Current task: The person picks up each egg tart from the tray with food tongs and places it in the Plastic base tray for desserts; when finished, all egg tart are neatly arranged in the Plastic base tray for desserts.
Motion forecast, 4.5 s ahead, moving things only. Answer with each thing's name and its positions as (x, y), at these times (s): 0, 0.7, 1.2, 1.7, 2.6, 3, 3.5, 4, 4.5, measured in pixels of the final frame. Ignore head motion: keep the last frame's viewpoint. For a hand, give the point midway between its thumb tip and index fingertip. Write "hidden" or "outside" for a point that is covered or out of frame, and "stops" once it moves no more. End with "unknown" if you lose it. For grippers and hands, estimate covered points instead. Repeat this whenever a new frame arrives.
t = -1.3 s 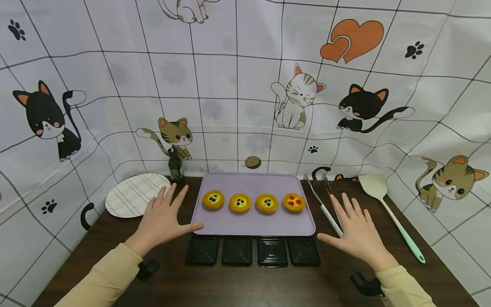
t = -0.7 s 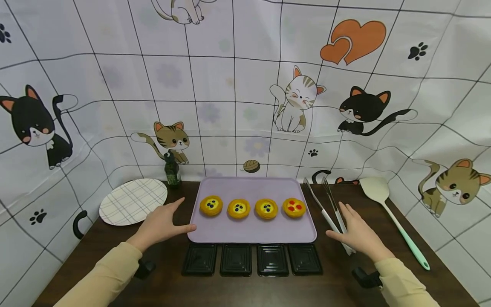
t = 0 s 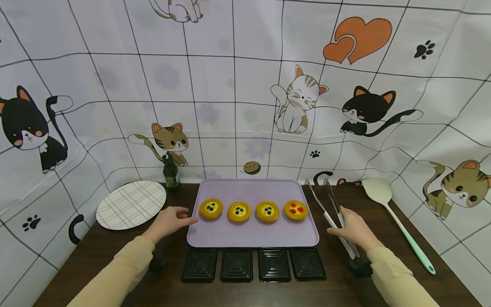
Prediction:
metal food tongs with white grips: (333, 217) (330, 216) (330, 215) (330, 216) (338, 206) (338, 215) (334, 226) (329, 228) (325, 228)
right hand: (331, 218) (329, 221) (327, 224) (327, 222) (340, 215) (343, 223) (339, 232) (335, 235) (330, 234)

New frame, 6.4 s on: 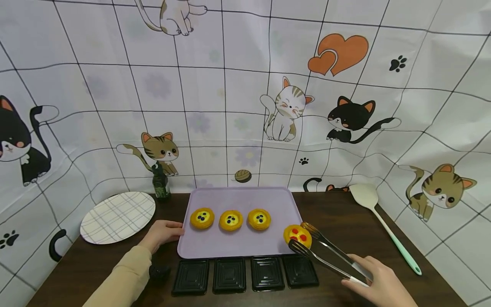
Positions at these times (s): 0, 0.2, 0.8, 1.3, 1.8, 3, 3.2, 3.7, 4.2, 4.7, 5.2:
metal food tongs with white grips: (338, 259) (340, 264) (349, 286) (345, 289) (344, 289) (349, 277) (344, 268) (330, 245) (314, 237) (304, 230) (296, 228)
egg tart with red topping: (298, 238) (299, 243) (304, 261) (301, 264) stops
right hand: (340, 265) (343, 272) (351, 291) (349, 293) (347, 295) (352, 282) (347, 274) (332, 253) (318, 242) (305, 234) (298, 233)

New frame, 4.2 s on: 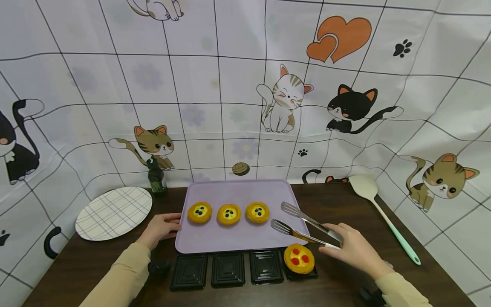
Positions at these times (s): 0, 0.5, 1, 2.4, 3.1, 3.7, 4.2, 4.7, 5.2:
metal food tongs with white grips: (313, 230) (303, 223) (295, 222) (301, 229) (313, 254) (317, 268) (315, 274) stops
egg tart with blueberries: (258, 213) (258, 213) (258, 213) (262, 216) (268, 236) (268, 251) (266, 258) stops
right hand: (317, 236) (304, 228) (297, 227) (305, 235) (316, 258) (319, 271) (316, 275) stops

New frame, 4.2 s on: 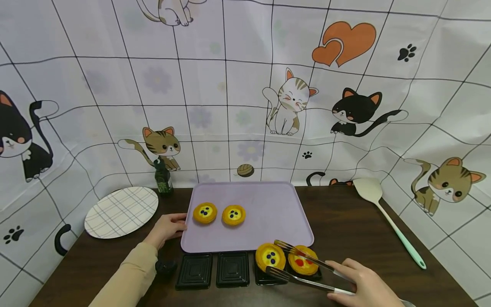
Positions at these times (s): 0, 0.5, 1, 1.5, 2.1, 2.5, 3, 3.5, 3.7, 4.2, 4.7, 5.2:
metal food tongs with white grips: (320, 275) (318, 275) (318, 275) (320, 273) (315, 258) (303, 239) (282, 222) (275, 220) (273, 220) (274, 220) (277, 225) (282, 238)
egg tart with blueberries: (234, 215) (234, 215) (234, 215) (234, 215) (234, 215) (234, 215) (234, 215) (234, 215) (234, 215) (235, 215) (235, 218) (235, 230)
right hand: (321, 276) (319, 277) (320, 276) (321, 275) (316, 261) (303, 243) (282, 225) (275, 222) (273, 222) (275, 222) (278, 228) (284, 240)

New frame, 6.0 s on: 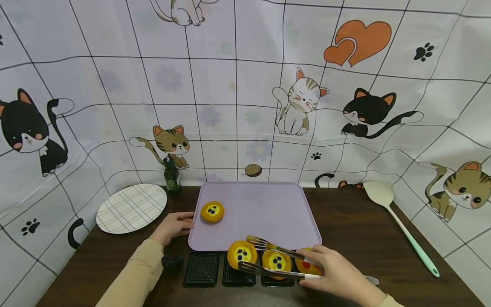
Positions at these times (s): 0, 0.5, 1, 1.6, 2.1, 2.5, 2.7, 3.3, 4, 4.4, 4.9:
metal food tongs with white grips: (295, 264) (293, 270) (293, 272) (293, 272) (295, 269) (294, 261) (290, 251) (279, 223) (264, 215) (258, 216) (258, 217)
egg tart with blueberries: (242, 255) (240, 262) stops
right hand: (294, 266) (291, 271) (290, 273) (291, 272) (293, 270) (292, 261) (289, 251) (276, 225) (259, 216) (253, 218) (254, 219)

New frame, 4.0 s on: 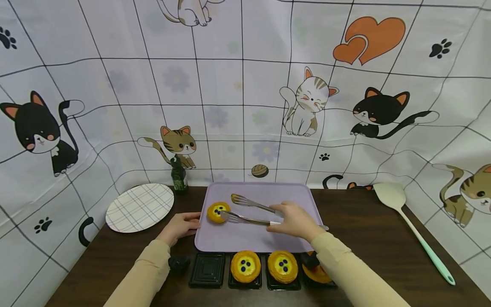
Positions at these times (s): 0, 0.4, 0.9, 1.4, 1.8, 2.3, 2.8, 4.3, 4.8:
metal food tongs with white grips: (270, 217) (264, 218) (264, 218) (266, 222) (267, 236) (266, 252) (266, 264) (270, 263) (283, 258)
egg tart with blueberries: (219, 212) (219, 212) (220, 212) (219, 214) (214, 228) (208, 245) (207, 258) (208, 263) (208, 263)
right hand: (265, 218) (259, 219) (260, 220) (263, 224) (264, 237) (261, 253) (260, 264) (265, 263) (278, 259)

